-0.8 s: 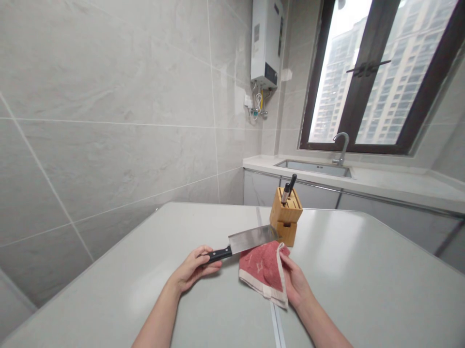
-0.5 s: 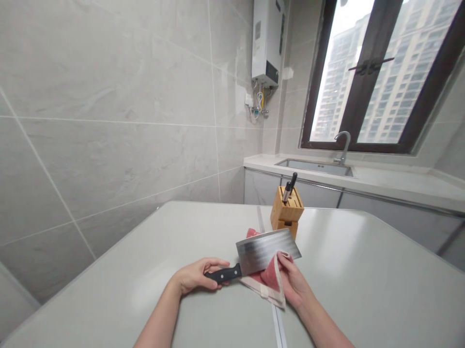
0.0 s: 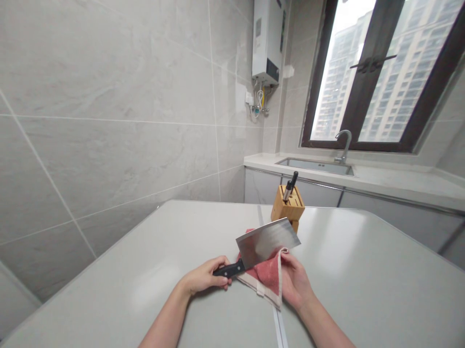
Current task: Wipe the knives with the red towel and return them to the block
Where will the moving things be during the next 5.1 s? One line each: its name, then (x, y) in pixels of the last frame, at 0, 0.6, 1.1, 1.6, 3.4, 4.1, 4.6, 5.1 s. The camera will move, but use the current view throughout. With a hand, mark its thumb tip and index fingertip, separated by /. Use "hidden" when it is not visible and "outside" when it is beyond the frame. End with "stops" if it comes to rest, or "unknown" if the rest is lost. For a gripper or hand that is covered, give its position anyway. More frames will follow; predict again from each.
cleaver with black handle: (259, 248) (264, 241) (278, 254) (276, 249) (246, 244) (270, 248) (276, 249) (276, 249)
red towel with white trim: (267, 275) (265, 267) (260, 272) (260, 270) (283, 261) (271, 268) (266, 267) (266, 267)
left hand: (230, 283)/(231, 274) (238, 286)/(237, 274) (246, 293)/(244, 278) (245, 284)/(244, 281) (218, 257)/(216, 266) (244, 281)/(239, 278) (250, 283)/(245, 280) (250, 281)/(246, 281)
right hand: (279, 255)/(282, 250) (265, 263)/(263, 255) (258, 273)/(256, 268) (265, 261)/(262, 257) (288, 246)/(279, 241) (272, 254)/(265, 253) (263, 260)/(259, 259) (265, 257)/(260, 259)

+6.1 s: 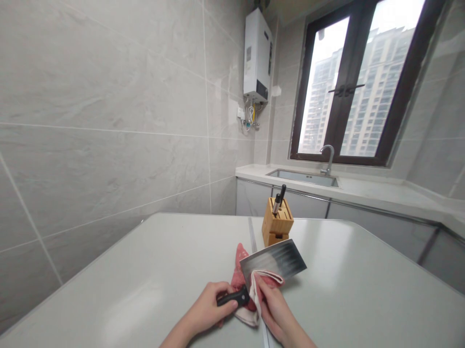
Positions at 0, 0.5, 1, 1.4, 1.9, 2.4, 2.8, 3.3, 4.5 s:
cleaver with black handle: (264, 265) (265, 264) (265, 264) (264, 264) (265, 264) (265, 264) (265, 264) (264, 265) (250, 270)
red towel with white trim: (254, 288) (255, 287) (255, 288) (255, 288) (255, 289) (255, 289) (255, 289) (255, 289) (269, 285)
left hand: (238, 301)/(236, 303) (239, 302)/(237, 303) (239, 302)/(237, 303) (238, 302)/(237, 303) (237, 303)/(236, 304) (238, 302)/(233, 305) (237, 302)/(233, 304) (237, 300)/(231, 304) (215, 269)/(216, 282)
right hand: (256, 273)/(250, 277) (258, 273)/(250, 275) (257, 272)/(251, 275) (257, 272)/(251, 276) (257, 273)/(252, 276) (258, 273)/(251, 273) (258, 272)/(252, 274) (258, 272)/(252, 275) (276, 264)/(269, 262)

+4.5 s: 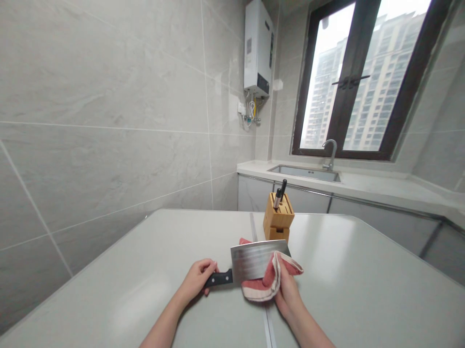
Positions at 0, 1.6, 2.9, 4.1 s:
cleaver with black handle: (251, 263) (241, 258) (255, 261) (273, 260)
red towel with white trim: (270, 276) (273, 273) (267, 277) (258, 281)
left hand: (217, 262)/(218, 274) (201, 254)/(203, 256) (216, 261)/(218, 265) (241, 299)/(244, 286)
right hand: (276, 257)/(270, 255) (279, 254)/(275, 246) (271, 259)/(264, 260) (259, 266)/(254, 267)

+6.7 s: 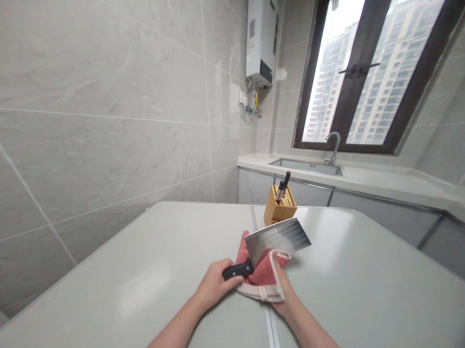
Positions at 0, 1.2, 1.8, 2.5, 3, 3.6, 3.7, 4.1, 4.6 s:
left hand: (242, 277)/(235, 278) (245, 278)/(243, 281) (242, 275)/(238, 279) (241, 273)/(236, 281) (240, 272)/(234, 280) (241, 275)/(233, 283) (242, 275)/(234, 283) (242, 278)/(236, 285) (245, 283)/(241, 288)
right hand: (270, 252)/(254, 257) (257, 258)/(254, 254) (257, 259)/(255, 253) (259, 257)/(257, 255) (262, 255)/(258, 252) (265, 261)/(256, 252) (262, 266)/(256, 253) (256, 262)/(254, 256) (257, 263)/(256, 258)

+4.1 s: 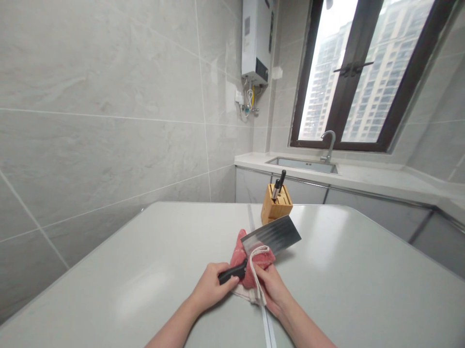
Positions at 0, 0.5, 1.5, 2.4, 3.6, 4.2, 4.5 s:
cleaver with black handle: (264, 243) (269, 247) (262, 242) (259, 250) (245, 243) (270, 245) (270, 244)
red towel with white trim: (254, 268) (251, 268) (254, 270) (270, 266) (271, 262) (254, 268) (252, 268)
left hand: (237, 277)/(232, 285) (240, 282)/(237, 287) (237, 274)/(232, 282) (219, 252)/(218, 261) (202, 245)/(203, 252) (228, 259)/(226, 268) (235, 268)/(230, 273)
right hand: (251, 262)/(249, 256) (252, 262)/(251, 257) (255, 258)/(254, 250) (274, 247)/(267, 243) (276, 250)/(273, 250) (254, 260)/(249, 258) (253, 260)/(247, 257)

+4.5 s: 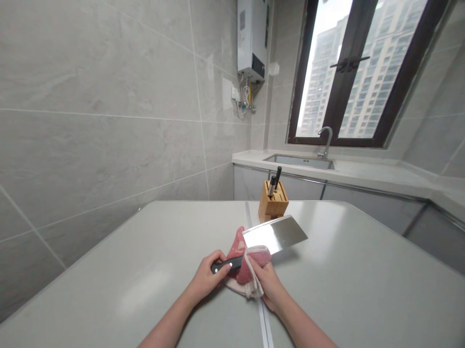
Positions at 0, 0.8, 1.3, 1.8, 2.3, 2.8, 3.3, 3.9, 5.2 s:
cleaver with black handle: (266, 240) (269, 235) (270, 232) (268, 230) (262, 231) (263, 230) stops
left hand: (231, 265)/(226, 269) (239, 277)/(242, 276) (240, 284)/(235, 291) (239, 287)/(232, 295) (241, 291)/(240, 292) (239, 292)/(235, 292) (237, 291)/(236, 291) (236, 288)/(236, 290) (237, 287)/(240, 285)
right hand: (249, 256)/(244, 254) (242, 266)/(242, 257) (251, 255)/(247, 255) (248, 258)/(247, 255) (239, 274)/(243, 256) (243, 263)/(243, 260) (252, 256)/(246, 261) (250, 257)/(245, 259) (241, 266)/(242, 261)

